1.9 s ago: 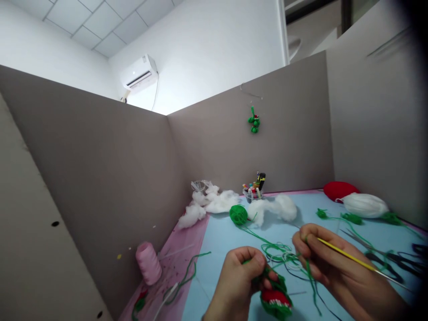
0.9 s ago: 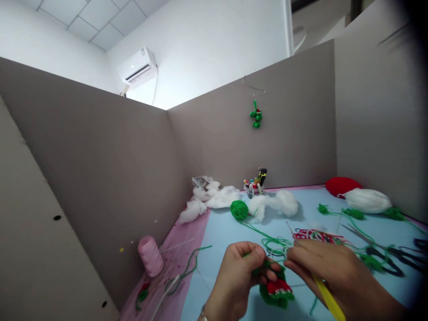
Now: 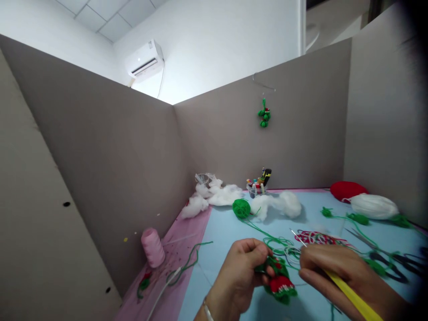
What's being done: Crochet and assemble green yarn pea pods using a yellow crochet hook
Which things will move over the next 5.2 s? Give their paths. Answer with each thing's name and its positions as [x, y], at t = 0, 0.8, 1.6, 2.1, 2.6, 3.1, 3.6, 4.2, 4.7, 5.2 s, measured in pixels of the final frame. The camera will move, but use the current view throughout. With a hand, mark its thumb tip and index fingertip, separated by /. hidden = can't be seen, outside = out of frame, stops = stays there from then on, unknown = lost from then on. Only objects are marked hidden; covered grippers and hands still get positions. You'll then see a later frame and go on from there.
green and red crocheted pea pod ornament: [280, 281] [272, 270] [286, 301] [289, 296] [280, 301] [296, 314] [283, 295] [279, 292] [287, 297] [286, 296]
yellow crochet hook: [350, 295] [339, 309] [339, 264] [331, 260] [330, 269] [323, 269] [315, 241] [301, 261] [294, 275] [303, 284]
left hand: [275, 248]/[272, 257] [262, 240]/[258, 246] [274, 243]/[268, 256] [280, 251]/[274, 261] [285, 275]/[288, 280] [299, 289]/[301, 295] [286, 271]/[273, 262] [282, 262]/[272, 260] [283, 258]/[269, 256] [295, 284]/[285, 275]
right hand: [298, 266]/[317, 288] [292, 274]/[309, 298] [301, 242]/[306, 266] [292, 239]/[294, 258] [286, 260]/[294, 270] [287, 258]/[289, 270] [297, 234]/[295, 228] [279, 255]/[283, 259] [276, 270]/[279, 276] [290, 277]/[285, 280]

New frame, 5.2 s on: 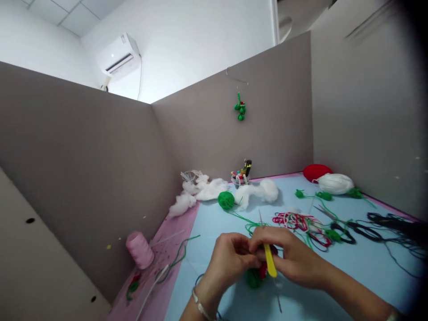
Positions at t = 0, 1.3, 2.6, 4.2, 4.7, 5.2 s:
green and red crocheted pea pod ornament: [257, 274] [258, 276] [267, 272] [272, 278] [251, 256] [248, 253]
yellow crochet hook: [270, 261] [265, 267] [275, 230] [271, 228] [305, 256] [305, 252]
left hand: [265, 262]/[258, 256] [263, 269]/[260, 265] [265, 263]/[271, 260] [267, 251]/[266, 262] [249, 236]/[250, 242] [248, 233]/[249, 238]
right hand: [260, 256]/[256, 260] [264, 258]/[257, 265] [260, 226]/[266, 227] [257, 222]/[262, 226] [293, 230]/[276, 226] [250, 245]/[249, 248]

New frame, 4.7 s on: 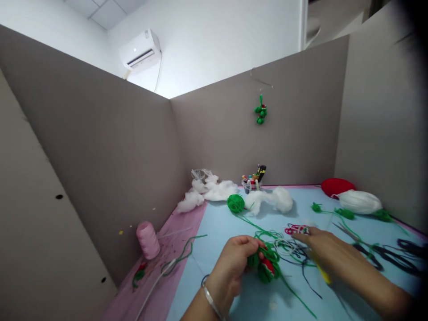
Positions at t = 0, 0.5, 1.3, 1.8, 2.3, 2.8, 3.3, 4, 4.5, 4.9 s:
green and red crocheted pea pod ornament: [265, 263] [261, 259] [259, 267] [266, 265] [271, 281] [271, 273] [276, 287] [272, 274] [274, 277] [273, 274]
yellow crochet hook: [323, 273] [331, 270] stops
left hand: [265, 242]/[263, 248] [264, 238]/[262, 244] [263, 236]/[265, 241] [264, 238]/[264, 243] [276, 268]/[266, 270] [260, 248]/[267, 252] [261, 244]/[266, 249] [260, 250]/[261, 241] [265, 248]/[270, 251] [259, 248]/[262, 250]
right hand: [309, 244]/[290, 237] [264, 251]/[261, 254] [264, 250]/[271, 263] [272, 248]/[268, 254] [268, 255]/[265, 263] [262, 247]/[270, 254] [263, 241]/[264, 241] [265, 246]/[267, 254] [267, 248]/[270, 257] [272, 249]/[272, 252]

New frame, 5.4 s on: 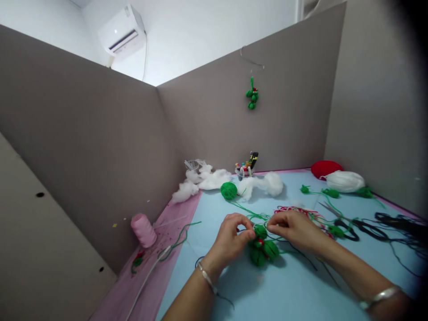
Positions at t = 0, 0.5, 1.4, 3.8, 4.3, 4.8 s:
green and red crocheted pea pod ornament: [263, 247] [258, 246] [251, 226] [233, 222] stops
black-handled scissors: [342, 224] [342, 224] [342, 224] hidden [253, 236] [244, 237]
left hand: [256, 234]/[252, 235] [255, 225]/[248, 228] [240, 218]/[234, 223] [227, 219]/[223, 222] [223, 221]/[224, 219] [222, 227]/[225, 218]
right hand: [270, 228]/[274, 235] [257, 224]/[262, 227] [248, 273]/[238, 277] unknown

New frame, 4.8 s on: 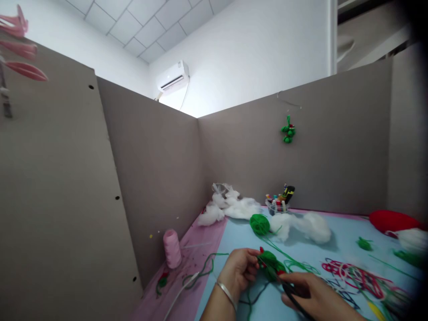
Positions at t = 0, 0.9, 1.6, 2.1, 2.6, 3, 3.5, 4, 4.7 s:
green and red crocheted pea pod ornament: [270, 265] [276, 255] [282, 266] [282, 268] [279, 269] [277, 274] [263, 278] [263, 281] [286, 284]
black-handled scissors: [286, 286] [282, 278] [285, 276] [286, 279] [286, 277] [295, 273] [378, 277] [385, 283] [396, 294]
left hand: [258, 266]/[260, 256] [273, 260]/[273, 255] [278, 264]/[277, 259] [276, 265]/[277, 260] [274, 264]/[275, 261] [271, 261]/[272, 258] [248, 233]/[249, 232] [262, 272]/[251, 269] [283, 279]/[283, 274]
right hand: [281, 298]/[289, 302] [280, 286]/[275, 271] [284, 287]/[278, 268] [287, 284]/[278, 271] [290, 285]/[281, 280] [291, 274]/[286, 264] [370, 284]/[383, 291] unknown

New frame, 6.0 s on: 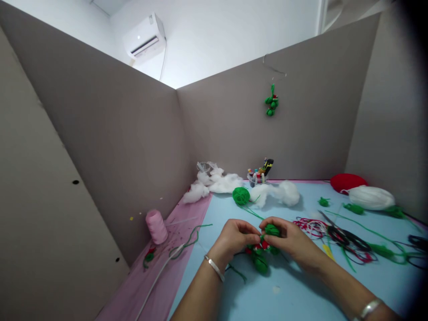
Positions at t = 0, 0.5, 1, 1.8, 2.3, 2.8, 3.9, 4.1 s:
left hand: [266, 242]/[261, 237] [256, 235]/[257, 239] [260, 238]/[261, 240] [258, 239]/[258, 240] [259, 239]/[259, 241] [262, 238]/[260, 239] [255, 235]/[256, 235] [258, 234]/[257, 232]
right hand: [264, 237]/[260, 231] [261, 239]/[261, 243] [256, 233]/[262, 241] [261, 234]/[260, 236] [268, 233]/[266, 235] [255, 230]/[258, 233] [256, 230]/[259, 233] [288, 218]/[290, 218]

